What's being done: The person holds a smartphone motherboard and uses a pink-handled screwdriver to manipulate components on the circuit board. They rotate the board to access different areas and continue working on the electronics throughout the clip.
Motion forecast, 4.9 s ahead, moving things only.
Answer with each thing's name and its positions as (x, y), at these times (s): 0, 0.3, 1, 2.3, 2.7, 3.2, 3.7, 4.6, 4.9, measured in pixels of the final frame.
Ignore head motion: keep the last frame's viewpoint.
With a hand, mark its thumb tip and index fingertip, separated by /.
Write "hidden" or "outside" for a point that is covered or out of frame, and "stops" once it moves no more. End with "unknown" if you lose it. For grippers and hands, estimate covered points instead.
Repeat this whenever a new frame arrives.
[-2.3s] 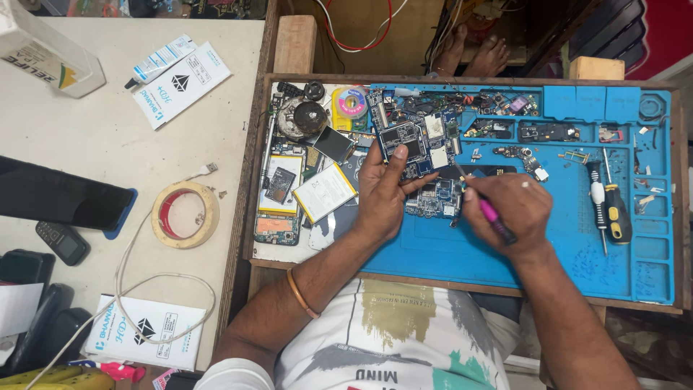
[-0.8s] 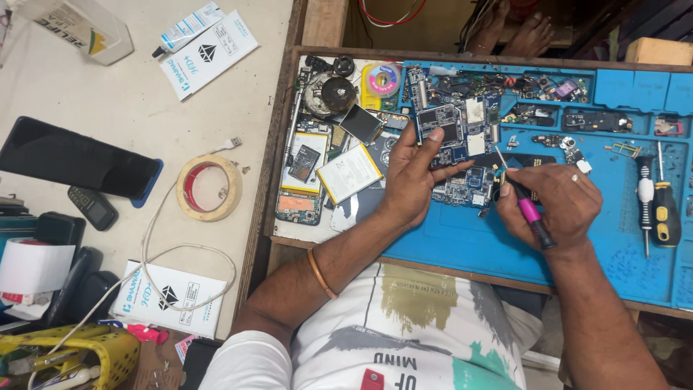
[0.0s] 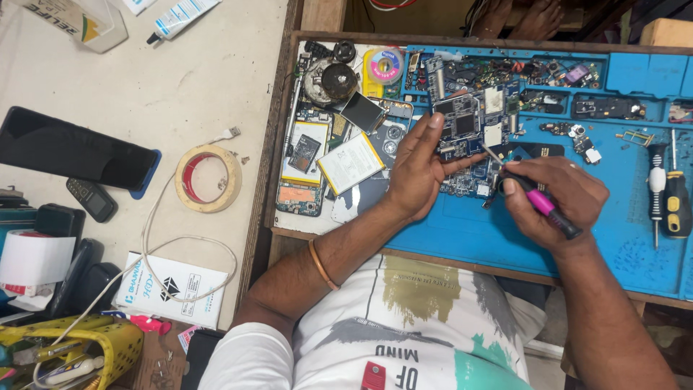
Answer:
blue circuit board: (469, 114) (484, 122) (470, 114) (474, 119) (470, 112) (471, 108) (467, 114) (494, 166) (489, 162)
pink-handled screwdriver: (536, 198) (530, 196) (544, 188) (620, 170) (544, 190) (532, 184) (564, 182) (571, 185) (562, 184)
left hand: (435, 117)/(463, 106) (451, 125)/(478, 102) (437, 117)/(463, 109) (442, 119)/(465, 112) (438, 115)/(459, 92) (440, 112)/(462, 88) (436, 107)/(456, 100) (492, 154)/(492, 118) (480, 143)/(486, 117)
right hand: (510, 176)/(516, 163) (499, 181)/(503, 166) (512, 168)/(516, 158) (597, 151)/(606, 129) (525, 161)/(531, 147) (518, 157)/(523, 141) (543, 151)/(541, 146) (546, 156)/(562, 146) (535, 158)/(548, 148)

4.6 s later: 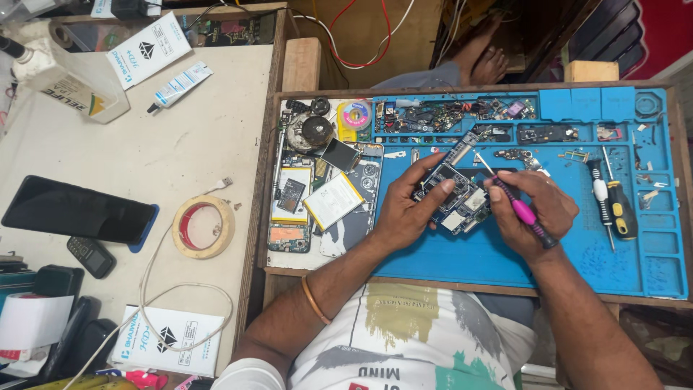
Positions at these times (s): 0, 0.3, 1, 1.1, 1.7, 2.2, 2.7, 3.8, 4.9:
blue circuit board: (453, 195) (448, 192) (456, 189) (455, 190) (459, 190) (458, 189) (460, 191) (424, 159) (430, 158)
pink-handled screwdriver: (519, 206) (511, 206) (518, 215) (510, 221) (520, 214) (514, 217) (524, 207) (518, 210) (492, 209)
left hand: (449, 184)/(447, 154) (438, 176)/(442, 153) (451, 187)/(453, 159) (450, 187)/(453, 160) (451, 189)/(453, 161) (450, 188)/(449, 161) (450, 187)/(450, 161) (405, 157)/(395, 139) (424, 167)/(420, 139)
right hand: (495, 183)/(505, 173) (485, 185)/(494, 176) (490, 190)/(495, 185) (490, 189)/(495, 186) (494, 189)/(503, 181) (484, 191)/(491, 186) (499, 181)/(506, 179) (488, 187)/(497, 179) (472, 185)/(479, 178)

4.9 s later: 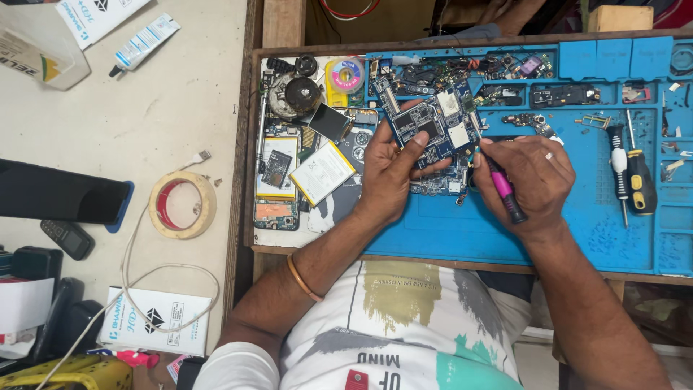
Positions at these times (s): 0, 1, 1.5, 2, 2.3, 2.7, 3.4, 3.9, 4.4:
blue circuit board: (431, 125) (443, 124) (450, 123) (432, 129) (441, 148) (434, 143) (433, 144) (428, 143) (434, 148)
pink-handled screwdriver: (499, 181) (485, 198) (501, 183) (551, 166) (520, 167) (518, 168) (510, 175) (506, 174) (507, 162)
left hand: (424, 135)/(420, 103) (414, 133)/(433, 106) (420, 138)/(441, 114) (404, 127)/(424, 120) (426, 141)/(436, 128) (417, 133)/(428, 125) (408, 128)/(425, 130) (405, 128)/(421, 120) (419, 132)/(430, 113)
right hand: (477, 155)/(486, 146) (453, 181)/(457, 169) (467, 166)/(471, 159) (523, 146)/(527, 131) (492, 148)/(500, 132) (484, 152)/(493, 131) (468, 169)/(482, 138) (466, 171)/(479, 139) (472, 164)/(481, 134)

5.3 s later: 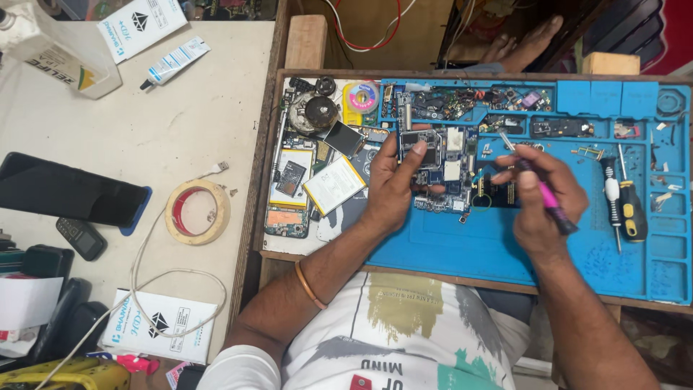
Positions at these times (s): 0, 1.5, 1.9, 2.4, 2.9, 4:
blue circuit board: (436, 154) (433, 149) (437, 157) (447, 157) (470, 167) (446, 195)
pink-handled screwdriver: (542, 192) (514, 203) (493, 207) (490, 202) (527, 199) (510, 207)
left hand: (421, 146)/(429, 128) (408, 139)/(423, 123) (413, 140)/(432, 129) (415, 141)/(443, 130) (428, 156)/(464, 148) (417, 200)/(454, 179)
right hand: (518, 171)/(518, 149) (488, 182)/(501, 171) (476, 193)/(479, 177) (472, 192)/(474, 179) (514, 195)/(512, 180) (504, 209)/(493, 200)

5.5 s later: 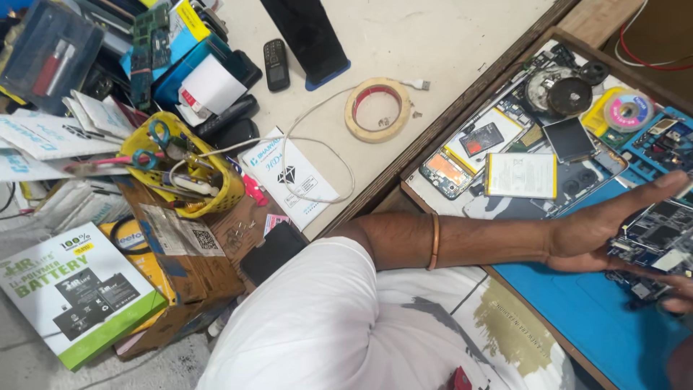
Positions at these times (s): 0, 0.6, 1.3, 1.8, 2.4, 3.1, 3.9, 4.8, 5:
blue circuit board: (660, 233) (678, 232) outside (689, 219) outside outside outside outside outside
left hand: (659, 188)/outside (664, 180)/outside (663, 155)/outside (662, 151)/outside (677, 157)/outside outside outside outside outside
right hand: (640, 278)/(652, 269) (661, 284)/(678, 271) outside outside outside outside outside outside outside

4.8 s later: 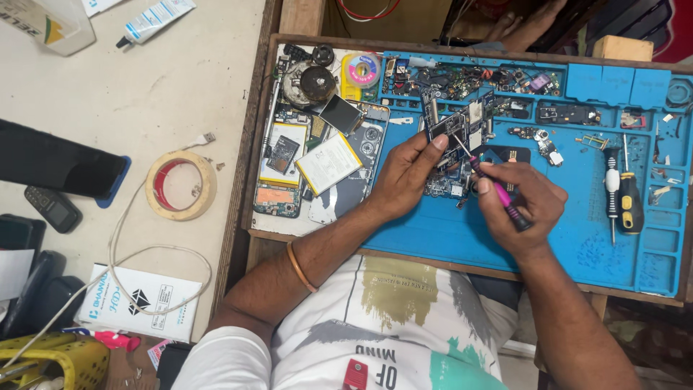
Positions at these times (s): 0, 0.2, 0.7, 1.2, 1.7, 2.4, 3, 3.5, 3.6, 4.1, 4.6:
pink-handled screwdriver: (497, 190) (482, 201) (488, 196) (517, 187) (510, 185) (490, 192) (491, 193) (501, 189) stops
left hand: (441, 143)/(460, 143) (439, 141)/(458, 140) (425, 129)/(446, 128) (420, 125)/(440, 123) (429, 130)/(448, 131) (439, 143)/(458, 137) (423, 126)/(442, 127) (422, 126)/(440, 126) (426, 129)/(443, 129) (433, 134)/(452, 134) (443, 142)/(461, 136)
right hand: (485, 179)/(487, 166) (471, 186)/(475, 174) (473, 188)/(475, 174) (496, 176)/(496, 165) (491, 175)/(496, 161) (474, 183)/(480, 170) (476, 184)/(480, 170) (484, 180)/(489, 164) (485, 179)/(490, 165) (487, 177)/(492, 164) (491, 178)/(493, 166)

